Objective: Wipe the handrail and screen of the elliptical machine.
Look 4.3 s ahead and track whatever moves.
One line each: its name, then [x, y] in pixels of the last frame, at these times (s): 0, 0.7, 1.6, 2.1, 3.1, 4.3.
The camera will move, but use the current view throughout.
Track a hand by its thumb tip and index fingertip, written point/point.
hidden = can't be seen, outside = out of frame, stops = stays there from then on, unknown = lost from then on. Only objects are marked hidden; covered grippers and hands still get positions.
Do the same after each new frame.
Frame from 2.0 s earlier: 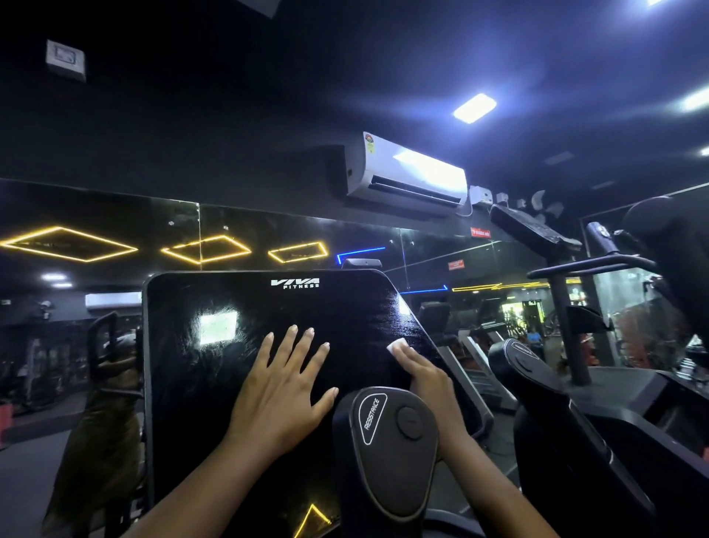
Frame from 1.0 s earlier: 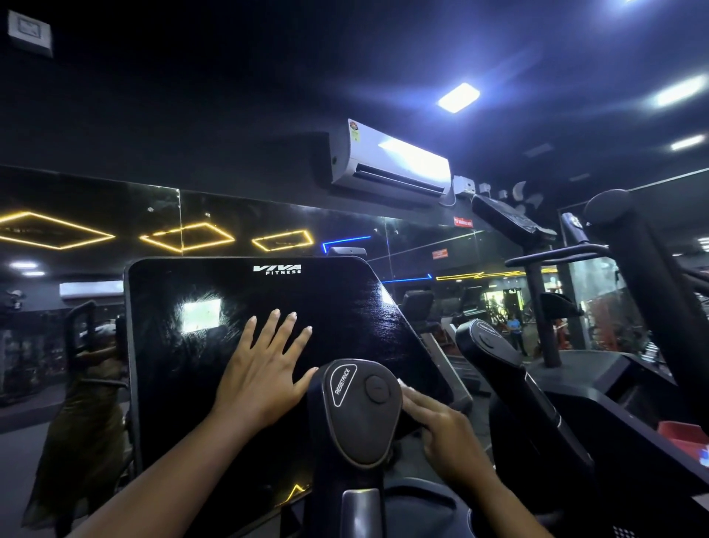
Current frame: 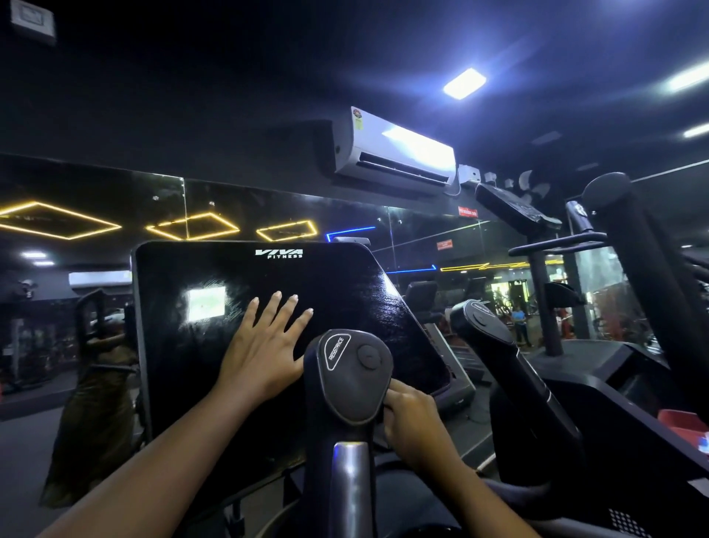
folded white wet wipe: hidden hidden [390, 290] [177, 354] [211, 452] [403, 294]
right hand: [391, 409]/[363, 396] [375, 412]/[350, 406] [419, 318]/[394, 280] [222, 373]/[194, 337] [223, 504]/[231, 436] [429, 336]/[402, 317]

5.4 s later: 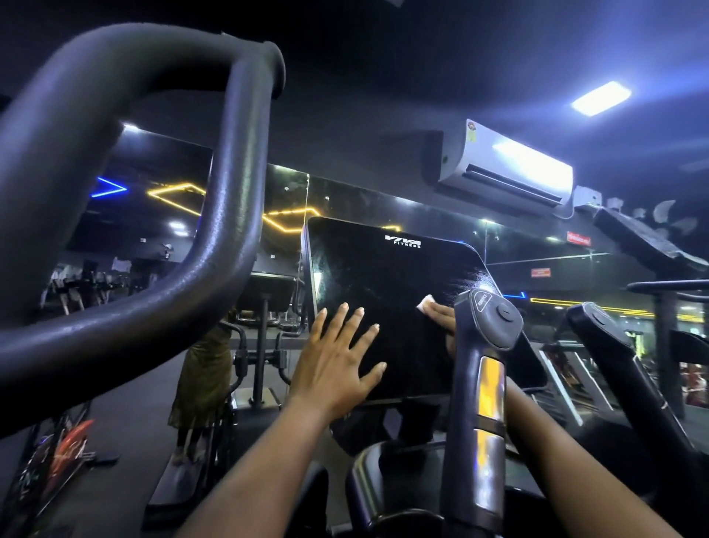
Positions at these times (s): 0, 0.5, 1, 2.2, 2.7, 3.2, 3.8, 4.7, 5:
folded white wet wipe: hidden [431, 375] hidden hidden [511, 342] [483, 358] [519, 423] hidden hidden
left hand: [386, 363]/[381, 311] [406, 367]/[400, 318] [424, 384]/[411, 332] [426, 360]/[419, 316] [428, 363]/[418, 316] [423, 361]/[408, 323] [400, 420]/[389, 368] unknown

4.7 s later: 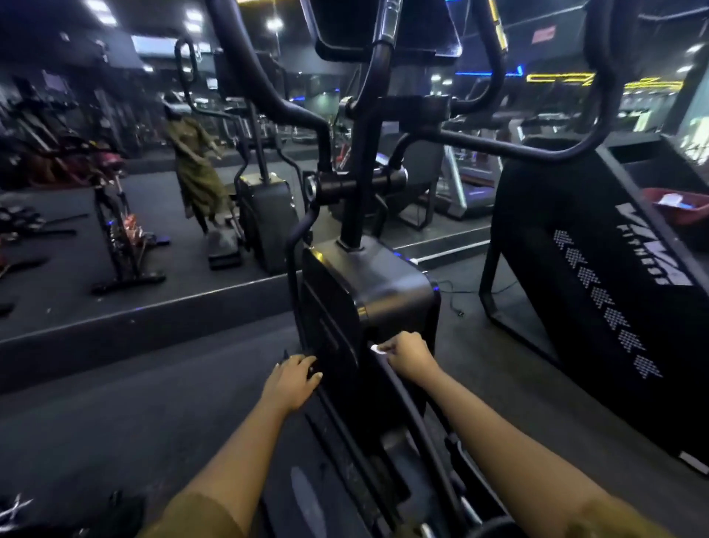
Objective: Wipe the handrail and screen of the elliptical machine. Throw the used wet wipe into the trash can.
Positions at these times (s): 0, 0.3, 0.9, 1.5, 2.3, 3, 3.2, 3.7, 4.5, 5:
folded white wet wipe: [378, 349] [345, 443] outside hidden hidden hidden hidden hidden hidden hidden
left hand: [319, 377]/[312, 360] [283, 487]/[270, 463] unknown
right hand: [382, 353]/[375, 348] [352, 446]/[342, 440] outside unknown

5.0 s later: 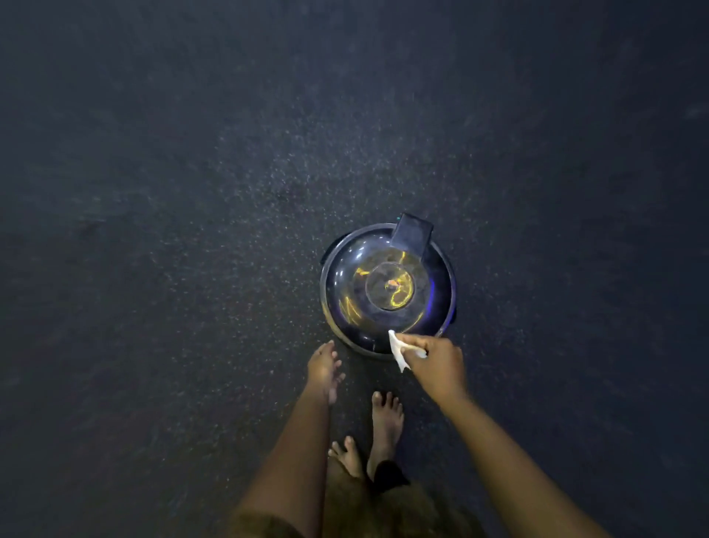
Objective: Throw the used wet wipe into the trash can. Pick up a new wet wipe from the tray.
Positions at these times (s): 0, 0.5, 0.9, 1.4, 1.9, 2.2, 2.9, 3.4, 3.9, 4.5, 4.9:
folded white wet wipe: [401, 349] [413, 348] [420, 353] [436, 335] hidden hidden hidden hidden hidden hidden hidden
black trash can lid: [389, 288] [392, 288] [392, 285] [415, 242] [389, 285] [389, 285] [389, 285] hidden hidden hidden hidden
left hand: [333, 343]/[338, 344] [345, 329]/[352, 328] [346, 327]/[351, 331] [389, 249]/[385, 252] [364, 320]/[373, 332] [357, 366]/[361, 351] outside unknown
right hand: [409, 350]/[400, 335] [420, 352]/[414, 335] [427, 354]/[423, 338] [441, 343]/[438, 328] [459, 361]/[446, 347] [456, 396]/[448, 377] unknown

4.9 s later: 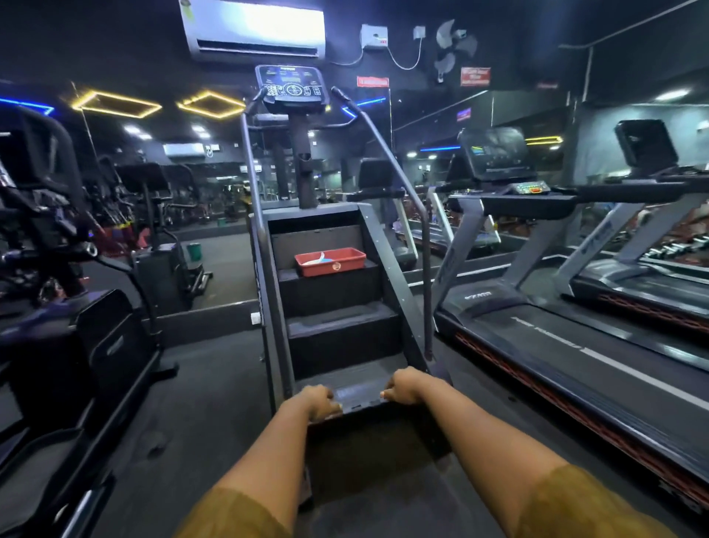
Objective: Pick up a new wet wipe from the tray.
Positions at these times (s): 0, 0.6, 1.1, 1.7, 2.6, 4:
left hand: [340, 403]/[332, 394] [331, 296]/[326, 295] [321, 264]/[317, 264] [308, 258]/[307, 258] [318, 259]/[313, 258] [315, 259]/[310, 258]
right hand: [381, 392]/[391, 388] [354, 285]/[357, 285] [339, 258]/[339, 258] [329, 258]/[329, 257] [328, 261]/[324, 261] [322, 258]/[321, 261]

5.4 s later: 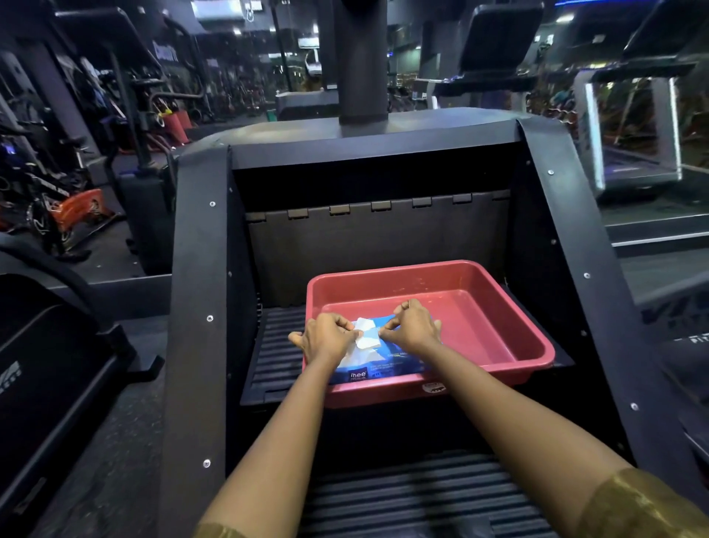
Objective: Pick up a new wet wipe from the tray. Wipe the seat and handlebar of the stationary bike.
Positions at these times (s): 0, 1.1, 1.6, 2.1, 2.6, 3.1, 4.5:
crumpled white wet wipe: [368, 338] [429, 318] [459, 534] outside hidden hidden hidden
left hand: [358, 330]/[351, 334] [361, 325]/[358, 321] [377, 478]/[359, 432] outside unknown
right hand: [388, 331]/[391, 335] [446, 306]/[447, 308] [465, 497]/[480, 530] outside unknown

